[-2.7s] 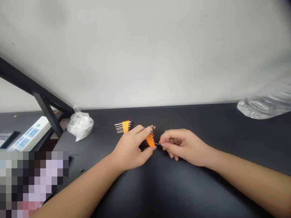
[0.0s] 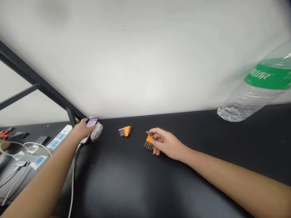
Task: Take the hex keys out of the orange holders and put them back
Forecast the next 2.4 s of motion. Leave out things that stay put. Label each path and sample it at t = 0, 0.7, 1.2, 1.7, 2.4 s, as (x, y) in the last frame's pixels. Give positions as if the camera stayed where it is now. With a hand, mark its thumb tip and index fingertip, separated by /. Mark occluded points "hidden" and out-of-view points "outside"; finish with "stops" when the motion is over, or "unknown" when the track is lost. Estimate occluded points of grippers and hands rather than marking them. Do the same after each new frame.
orange hex key holder: (150, 139) (147, 135) (146, 142) (149, 143) (146, 145)
largest metal hex key: (149, 134) (147, 129) (146, 133) (151, 136) (154, 139)
left hand: (96, 126)/(87, 121) (151, 142)/(151, 135) (146, 149)/(148, 138) (148, 150)/(151, 140) (149, 151)/(145, 144)
right hand: (149, 141)/(147, 134) (151, 135)/(146, 129) (148, 140)/(146, 135) (149, 138)/(150, 138) (154, 132)/(160, 139)

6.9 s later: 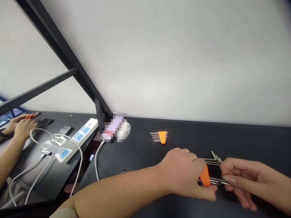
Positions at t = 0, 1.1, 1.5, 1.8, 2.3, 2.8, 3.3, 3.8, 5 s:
orange hex key holder: (205, 176) (188, 144) (192, 148) (192, 148) (193, 149) (194, 150) (195, 151) (195, 151) (200, 160)
largest metal hex key: (209, 159) (209, 159) (209, 159) (209, 159) (208, 152) (208, 152) (210, 153) (216, 156) (216, 156)
left hand: (217, 194)/(200, 171) (197, 153)/(192, 147) (200, 157)/(196, 149) (199, 157)/(195, 148) (200, 158)/(195, 150) (202, 160)/(197, 151) (203, 161)/(197, 154) (204, 162)/(199, 152) (207, 169)/(201, 162)
right hand: (222, 176)/(228, 187) (230, 171)/(218, 157) (222, 163)/(210, 155) (229, 166)/(213, 154) (233, 166)/(212, 150) (231, 165)/(211, 150) (230, 164)/(208, 149) (234, 165)/(224, 160) (237, 176)/(230, 177)

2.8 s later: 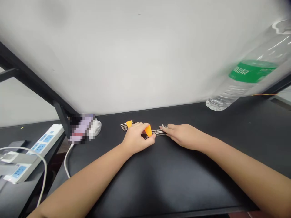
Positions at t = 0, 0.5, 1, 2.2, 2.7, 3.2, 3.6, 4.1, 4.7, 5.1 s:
orange hex key holder: (148, 131) (149, 131) (149, 132) (152, 136) (150, 134) (152, 136) (155, 139) (152, 135) stops
thinnest metal hex key: hidden hidden hidden hidden hidden hidden (161, 143) (166, 136) (168, 136) (170, 136)
left hand: (153, 136)/(150, 131) (154, 137)/(150, 133) (154, 137)/(151, 131) (156, 141)/(152, 138) (155, 139)/(150, 138) (156, 140)/(151, 138) (159, 145)/(155, 140) (157, 141)/(152, 138) stops
right hand: (171, 134)/(161, 129) (171, 134)/(160, 129) (172, 134)/(168, 133) (169, 138)/(168, 141) (173, 136)/(162, 129) (166, 139)/(160, 133) (167, 141)/(169, 145) (174, 134)/(172, 134) (175, 137)/(175, 136) (176, 137)/(175, 139)

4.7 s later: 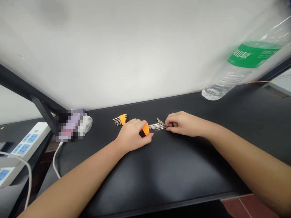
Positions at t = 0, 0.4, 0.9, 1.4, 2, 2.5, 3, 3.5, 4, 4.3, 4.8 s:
largest metal hex key: (154, 124) (154, 124) (154, 124) (154, 124) (154, 124) (155, 123) (156, 123) (162, 114) (168, 110) (157, 121) (158, 120)
left hand: (151, 135)/(146, 132) (151, 135)/(146, 132) (151, 135)/(146, 133) (151, 135)/(146, 132) (152, 134)/(147, 132) (155, 138)/(150, 122) (155, 136)/(149, 123) (151, 131)/(147, 117) stops
right hand: (170, 129)/(169, 129) (170, 130)/(170, 131) (175, 129)/(172, 125) (171, 132)/(161, 123) (165, 124)/(156, 121) (159, 124)/(152, 123) (163, 119)/(159, 121) (170, 113)/(170, 114) (174, 117)/(174, 117) (166, 125)/(169, 126) (168, 125)/(171, 126)

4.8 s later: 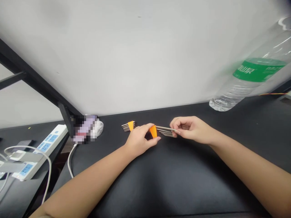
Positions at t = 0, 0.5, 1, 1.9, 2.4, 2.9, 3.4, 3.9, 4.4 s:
orange hex key holder: (153, 131) (154, 132) (155, 135) (153, 131) (153, 130) (153, 132) (157, 137) (155, 136) (154, 135)
largest metal hex key: (165, 128) (166, 127) (166, 129) (154, 125) (154, 125) (155, 126) (159, 131) (157, 129) (155, 128)
long metal hex key: (165, 131) (165, 131) (165, 131) (164, 131) (166, 131) (164, 130) (162, 134) (158, 132) (156, 130)
left hand: (159, 139)/(155, 126) (159, 140)/(156, 127) (161, 143)/(159, 130) (159, 138)/(154, 126) (158, 137)/(154, 126) (159, 139)/(155, 128) (162, 145)/(158, 135) (160, 143)/(157, 133) (160, 141)/(156, 132)
right hand: (175, 133)/(178, 133) (176, 133)/(179, 134) (176, 130)/(176, 133) (172, 133)/(170, 134) (175, 134)/(175, 135) (172, 133)/(173, 135) (167, 136)/(164, 137) (168, 139)/(165, 137) (171, 139)/(172, 141)

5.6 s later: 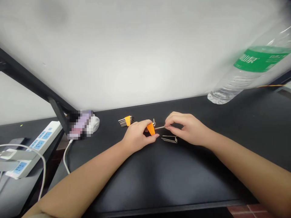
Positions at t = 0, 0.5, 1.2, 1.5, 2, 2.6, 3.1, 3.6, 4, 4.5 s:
slim metal hex key: (169, 136) (169, 136) (169, 136) (166, 133) (158, 132) (158, 132) (157, 130) (160, 133) (157, 131) (157, 129)
left hand: (158, 136)/(154, 126) (159, 139)/(155, 129) (158, 137)/(154, 128) (158, 136)/(154, 126) (159, 137)/(155, 127) (161, 140)/(157, 130) (160, 137)/(156, 125) (163, 141)/(160, 127) (158, 138)/(157, 124) (158, 136)/(155, 122)
right hand: (169, 128)/(168, 130) (165, 129)/(162, 132) (167, 133)/(166, 133) (171, 132)/(172, 135) (163, 134)/(164, 136) (161, 132)/(159, 135) (163, 131)/(159, 130) (163, 131)/(160, 131) (167, 136)/(165, 135) (176, 142)/(177, 145)

